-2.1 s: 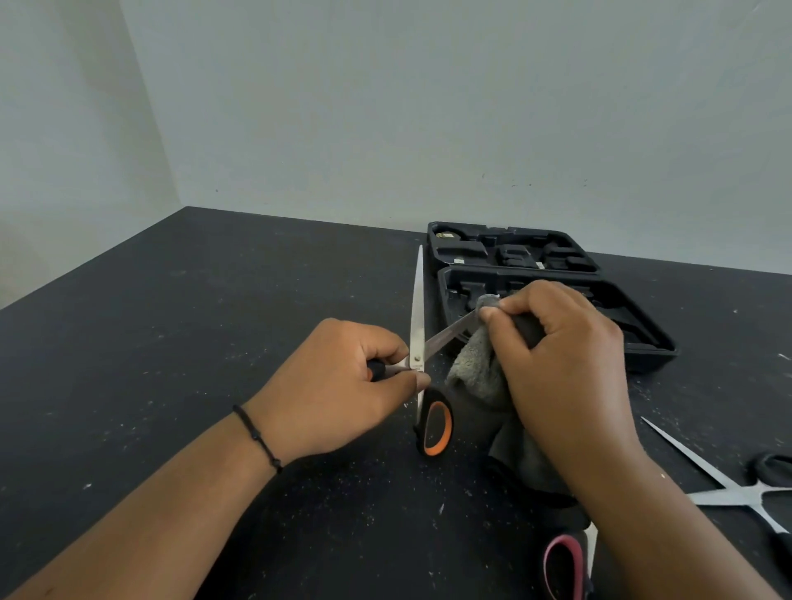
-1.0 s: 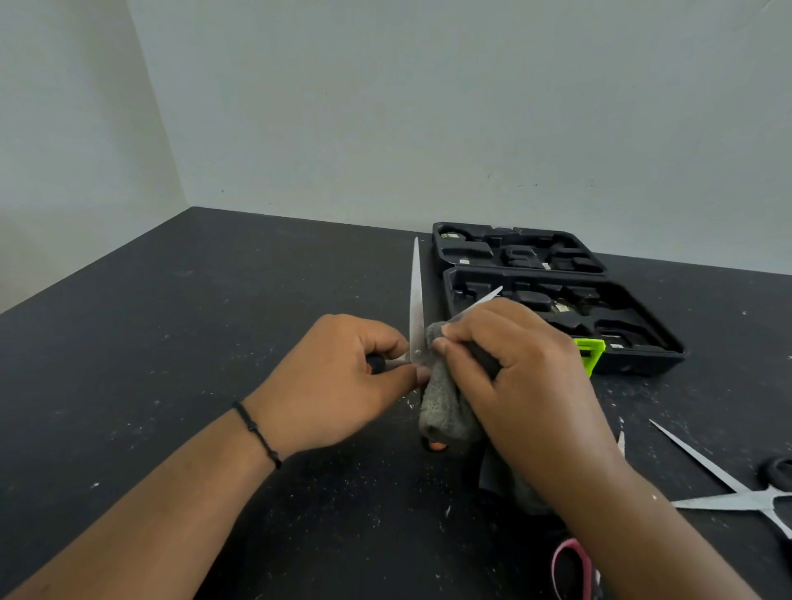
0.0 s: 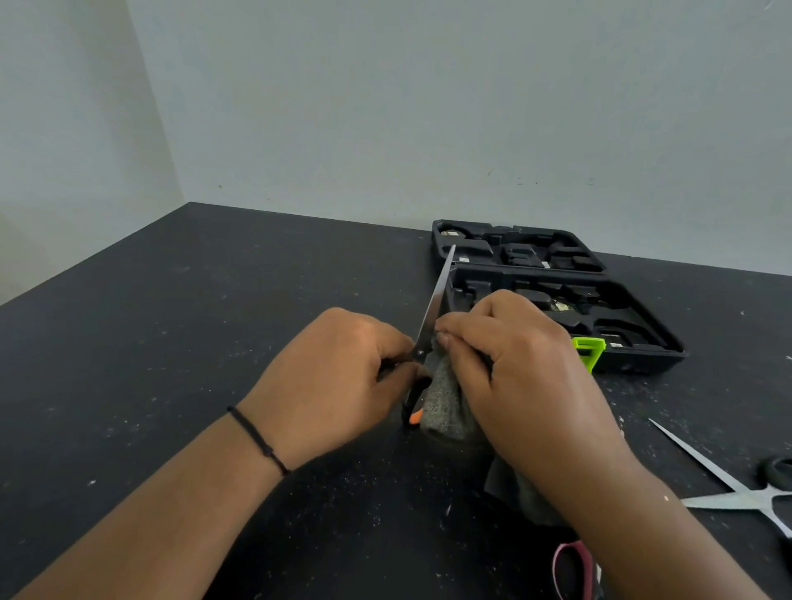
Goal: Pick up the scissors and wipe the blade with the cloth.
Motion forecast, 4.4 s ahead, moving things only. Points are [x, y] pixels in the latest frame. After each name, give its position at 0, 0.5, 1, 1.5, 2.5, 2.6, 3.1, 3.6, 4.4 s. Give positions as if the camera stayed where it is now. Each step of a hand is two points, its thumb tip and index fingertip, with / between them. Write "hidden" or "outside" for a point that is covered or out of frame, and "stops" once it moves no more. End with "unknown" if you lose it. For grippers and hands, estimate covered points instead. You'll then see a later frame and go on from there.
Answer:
orange-and-black handled scissors: [421, 350] [403, 344] [394, 322] [414, 343] [409, 342] [410, 344] [350, 311] [345, 326] [392, 346]
gray cloth: [460, 414] [525, 396] [495, 388] [480, 397] [483, 399] [490, 385] [484, 384] [617, 350] outside
left hand: [428, 364]/[390, 387] [410, 353]/[370, 377] [404, 334]/[389, 355] [424, 362]/[405, 383] [427, 361]/[417, 376] [431, 361]/[420, 377] [358, 315]/[361, 326] [351, 336]/[360, 331] [393, 373]/[355, 330]
right hand: [446, 330]/[440, 343] [536, 296]/[517, 310] [485, 299]/[477, 288] [456, 307]/[457, 320] [460, 311]/[456, 312] [486, 296]/[477, 296] [496, 268]/[496, 271] [643, 179]/[638, 192] outside

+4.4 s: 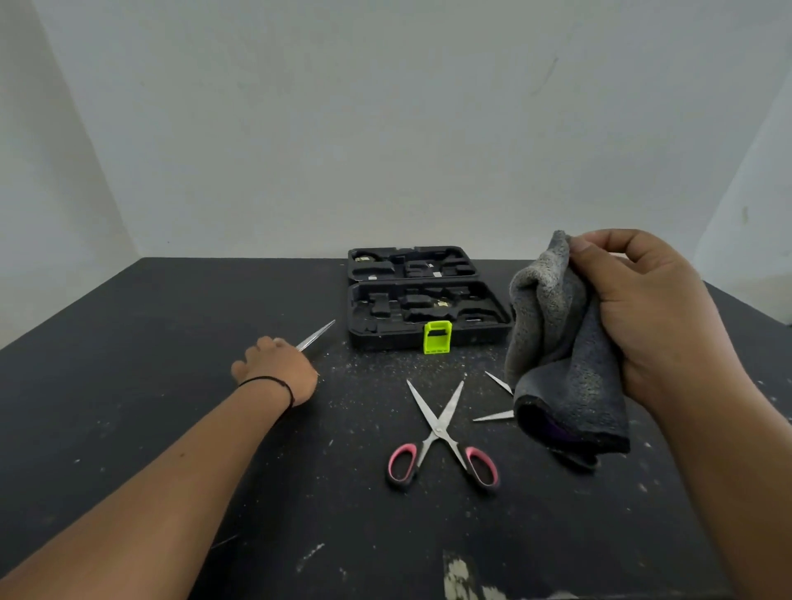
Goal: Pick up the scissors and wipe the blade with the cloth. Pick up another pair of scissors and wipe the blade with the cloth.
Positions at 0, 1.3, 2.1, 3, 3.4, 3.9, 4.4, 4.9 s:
orange-and-black handled scissors: [301, 346] [273, 360] stops
pink-and-black handled scissors: [438, 430] [371, 365] [323, 328] [344, 362] [346, 362] [348, 362] stops
gray cloth: [564, 349] [524, 400] [392, 378] [371, 390] [371, 392] [375, 391] [379, 390] [382, 392]
left hand: [304, 366]/[276, 340] [379, 381]/[383, 376] [342, 338]/[325, 357] [357, 378]/[345, 384] [360, 380]/[346, 385] [362, 380]/[343, 390] [365, 382]/[342, 395] [363, 376]/[329, 393]
right hand: [570, 232]/[572, 241] [535, 290]/[514, 300] [377, 334]/[379, 335] [352, 363]/[354, 351] [355, 356]/[375, 366] [361, 352]/[384, 365] [368, 353]/[392, 367] [369, 350]/[391, 369]

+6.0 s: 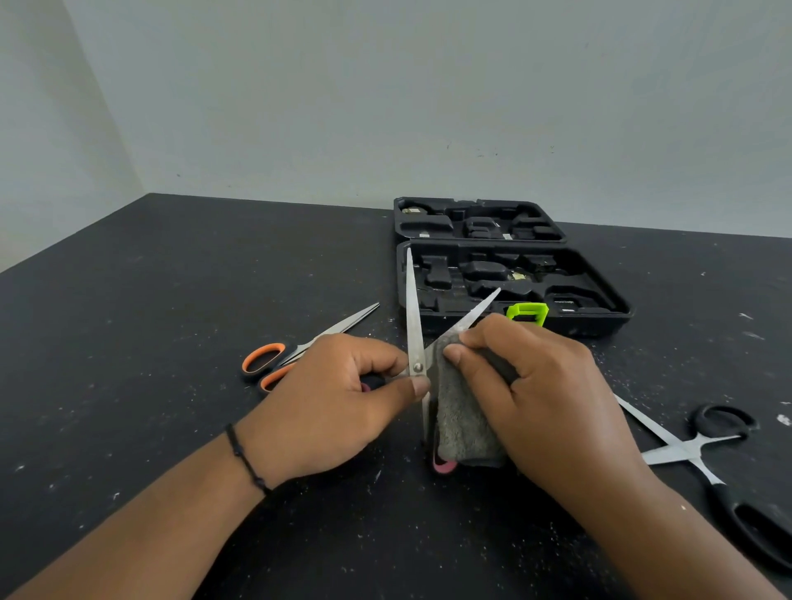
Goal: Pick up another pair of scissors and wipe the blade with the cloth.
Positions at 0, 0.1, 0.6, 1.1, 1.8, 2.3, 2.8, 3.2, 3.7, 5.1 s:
gray cloth: [464, 411] [458, 431] [466, 409] [471, 402] [464, 398] [459, 426] [473, 404] [468, 418] [488, 397] [494, 407]
left hand: [430, 378]/[405, 406] [428, 381]/[402, 413] [430, 379]/[396, 412] [431, 379]/[403, 407] [428, 373]/[402, 401] [430, 381]/[405, 415] [431, 383]/[390, 420] [432, 383]/[392, 418] [435, 386]/[395, 425] [438, 386]/[400, 426]
right hand: [449, 346]/[465, 363] [436, 362]/[449, 377] [453, 345]/[466, 364] [460, 337]/[471, 357] [455, 342]/[460, 347] [441, 358]/[443, 366] [464, 336]/[474, 356] [454, 346]/[467, 364] [484, 326]/[491, 347] [481, 333]/[486, 349]

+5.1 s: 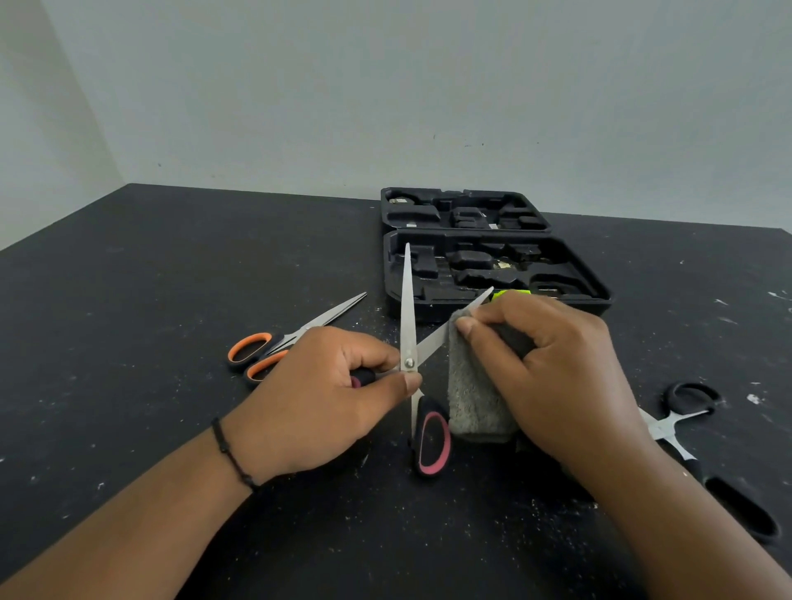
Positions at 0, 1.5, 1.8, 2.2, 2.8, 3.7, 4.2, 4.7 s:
pink-and-black handled scissors: [410, 362] [406, 357] [408, 358] [412, 361] [398, 357] [394, 332] [406, 353] [395, 321]
gray cloth: [478, 390] [449, 398] [511, 358] [467, 411] [564, 352] [474, 373] [488, 358] [478, 392]
left hand: [424, 371]/[386, 410] [420, 369]/[390, 403] [421, 366]/[400, 398] [425, 372]/[388, 409] [411, 367]/[389, 408] [411, 348]/[374, 383] [414, 374]/[384, 404] [414, 339]/[416, 360]
right hand: [465, 318]/[470, 334] [451, 330]/[456, 352] [522, 278]/[512, 285] [423, 302]/[418, 324] [529, 254]/[510, 281] [461, 315]/[463, 308] [483, 290]/[481, 284] [470, 295]/[468, 285]

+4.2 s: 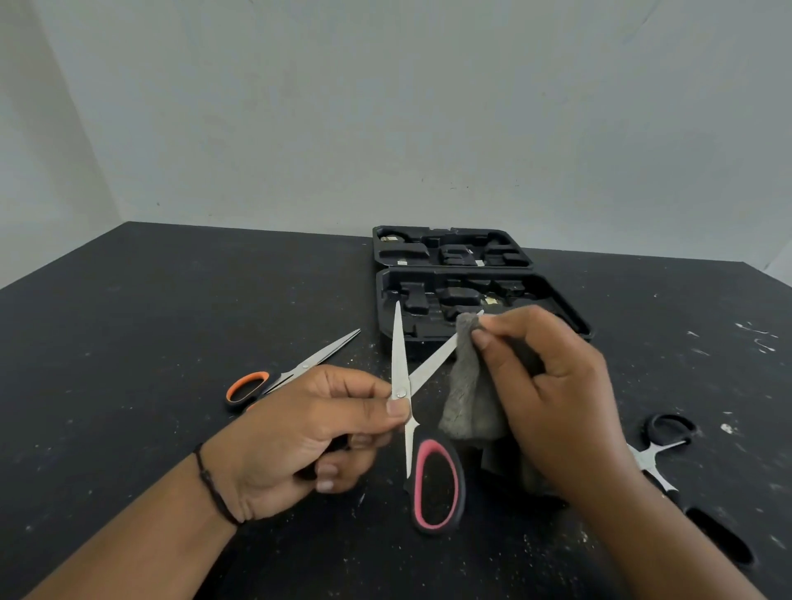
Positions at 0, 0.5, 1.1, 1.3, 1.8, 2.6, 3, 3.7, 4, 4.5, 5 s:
pink-and-black handled scissors: [402, 396] [391, 363] [412, 375] [397, 355] [433, 358] [454, 368] [444, 384] [444, 383] [455, 393] stops
gray cloth: [478, 398] [469, 430] [442, 474] [424, 458] [389, 428] [388, 461] [385, 479] [374, 488] [374, 496] [371, 500] [379, 497]
left hand: [410, 415]/[382, 446] [409, 382]/[410, 399] [433, 395]/[430, 412] [414, 369]/[414, 396] [330, 304]/[380, 315] [401, 372]/[403, 370] [419, 382]/[431, 370] [396, 374]/[415, 372] [406, 374]/[424, 366] [413, 396]/[431, 387] [412, 394]/[429, 382]
right hand: [472, 334]/[469, 329] [459, 336]/[458, 328] [445, 350]/[419, 361] [416, 384]/[410, 362] [448, 383]/[441, 381] [469, 383]/[453, 383] [458, 395]/[442, 401] [464, 398]/[446, 401] [476, 406]/[458, 400] [468, 404]/[449, 406] [472, 406]/[449, 406]

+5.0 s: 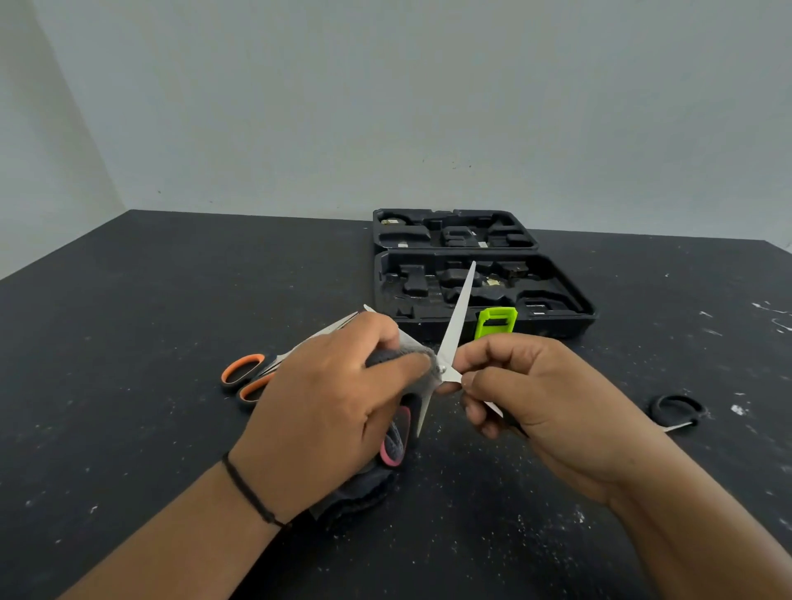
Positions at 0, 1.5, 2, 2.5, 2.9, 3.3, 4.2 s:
left hand: [403, 374]/[421, 361] [418, 374]/[438, 361] [415, 363]/[427, 355] [401, 365]/[425, 349] [398, 360]/[422, 345] [400, 358]/[418, 342] [398, 357]/[413, 342]

